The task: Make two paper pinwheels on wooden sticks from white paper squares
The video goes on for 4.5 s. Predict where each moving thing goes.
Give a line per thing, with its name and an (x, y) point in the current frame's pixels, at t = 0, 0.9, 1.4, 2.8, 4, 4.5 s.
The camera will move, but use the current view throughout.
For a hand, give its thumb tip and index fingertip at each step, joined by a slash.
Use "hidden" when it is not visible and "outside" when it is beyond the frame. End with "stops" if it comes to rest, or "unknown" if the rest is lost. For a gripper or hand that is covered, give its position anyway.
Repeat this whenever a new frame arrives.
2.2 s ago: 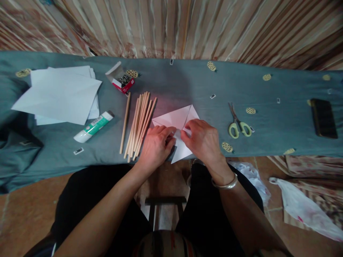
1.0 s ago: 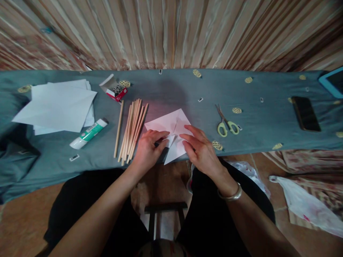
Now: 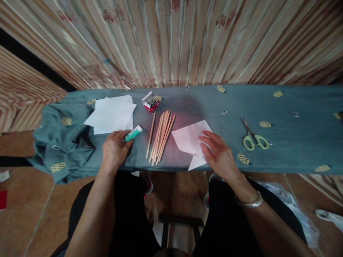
green and white glue tube: (130, 136) (217, 138) (207, 137) (202, 138) (207, 135) (227, 127)
left hand: (131, 139)/(131, 131) (186, 155)/(190, 148) (188, 154)/(192, 150) (192, 153)/(196, 150) stops
right hand: (203, 145)/(198, 139) (217, 137)/(215, 136) (201, 142)/(204, 138) (197, 144)/(199, 140) (201, 141)/(204, 140) (226, 128)/(221, 129)

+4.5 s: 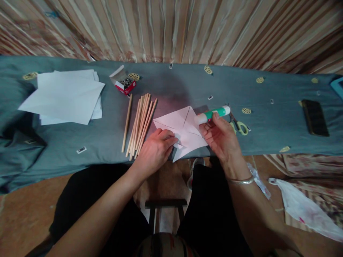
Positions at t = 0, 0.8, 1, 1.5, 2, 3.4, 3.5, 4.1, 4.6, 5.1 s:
green and white glue tube: (213, 114) (181, 132) (180, 134) (142, 126) (97, 124) (94, 127) stops
left hand: (173, 145)/(178, 140) (167, 147)/(169, 116) (169, 148)/(173, 119) (138, 135)/(140, 122) (109, 132)/(100, 110) (170, 142)/(174, 140) (171, 140)/(174, 138) (173, 138)/(173, 133) stops
right hand: (211, 115)/(205, 117) (182, 134)/(180, 128) (178, 137)/(177, 130) (182, 138)/(182, 127) (185, 161)/(184, 147) (187, 151)/(187, 143) (185, 155)/(186, 146) (187, 150)/(182, 138) (185, 147)/(180, 135) (185, 145)/(180, 133)

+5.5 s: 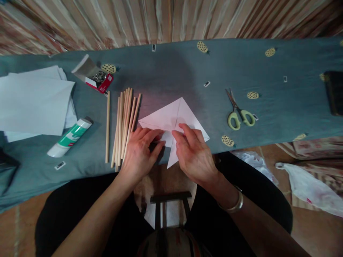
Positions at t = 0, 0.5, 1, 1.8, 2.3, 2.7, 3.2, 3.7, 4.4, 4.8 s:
white paper pinwheel: (174, 129) (174, 130) (173, 133) (172, 139) stops
left hand: (163, 141)/(163, 135) (163, 141)/(169, 136) (166, 142)/(171, 140) (165, 146)/(168, 142) (166, 148)/(170, 145) (169, 151)/(170, 145) stops
right hand: (179, 145)/(172, 133) (178, 142)/(168, 134) (196, 134)/(186, 118) (202, 154)/(201, 155) (203, 155)/(189, 147) (198, 157)/(188, 145) (201, 162)/(190, 142) (195, 162)/(186, 153) (186, 158)/(177, 154) (191, 159)/(182, 152)

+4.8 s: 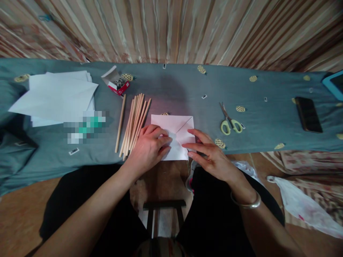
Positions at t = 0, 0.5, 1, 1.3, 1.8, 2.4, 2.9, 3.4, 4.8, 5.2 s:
right hand: (189, 154)/(182, 148) (198, 155)/(186, 148) (187, 150)/(181, 149) (180, 144)/(177, 141) (194, 139)/(186, 137) (188, 151)/(182, 150) (180, 145)/(179, 140) (178, 144)/(177, 144) (179, 143)/(180, 143) (178, 145)/(174, 143)

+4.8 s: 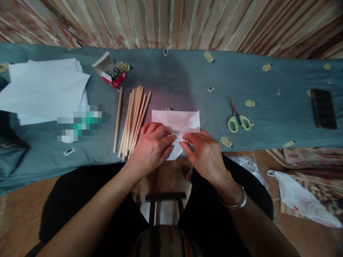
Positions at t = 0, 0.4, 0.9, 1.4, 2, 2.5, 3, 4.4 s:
left hand: (174, 145)/(177, 139) (175, 140)/(177, 140) (175, 137)/(177, 138) (167, 129)/(170, 129) (163, 138)/(167, 136) (162, 145)/(167, 138) (164, 140)/(169, 126) (170, 153)/(173, 148)
right hand: (182, 142)/(183, 142) (181, 145)/(176, 142) (181, 147)/(175, 140) (181, 147)/(173, 139) (179, 146)/(170, 139) (196, 123)/(196, 107) (197, 126)/(194, 118) (195, 150)/(184, 145)

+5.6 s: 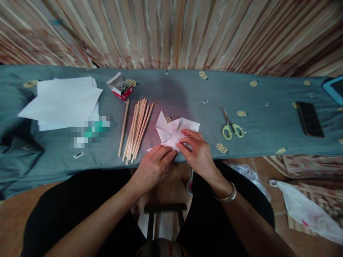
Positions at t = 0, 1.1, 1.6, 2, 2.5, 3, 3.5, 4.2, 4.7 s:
white paper pinwheel: (173, 136) (173, 136) (172, 136) (173, 136) (172, 136) (172, 135) (175, 136) (182, 139) (179, 132)
left hand: (172, 159)/(178, 151) (174, 157)/(177, 151) (173, 157)/(177, 151) (173, 156)/(177, 152) (173, 156)/(177, 152) (173, 154)/(174, 152) (172, 155)/(177, 151) (166, 145)/(172, 142) (185, 158)/(188, 150)
right hand: (179, 144)/(178, 145) (179, 144)/(175, 143) (178, 144)/(174, 142) (178, 143)/(174, 141) (178, 143)/(173, 139) (178, 143)/(172, 139) (193, 129)/(182, 121) (206, 136)/(202, 128) (205, 144)/(199, 138)

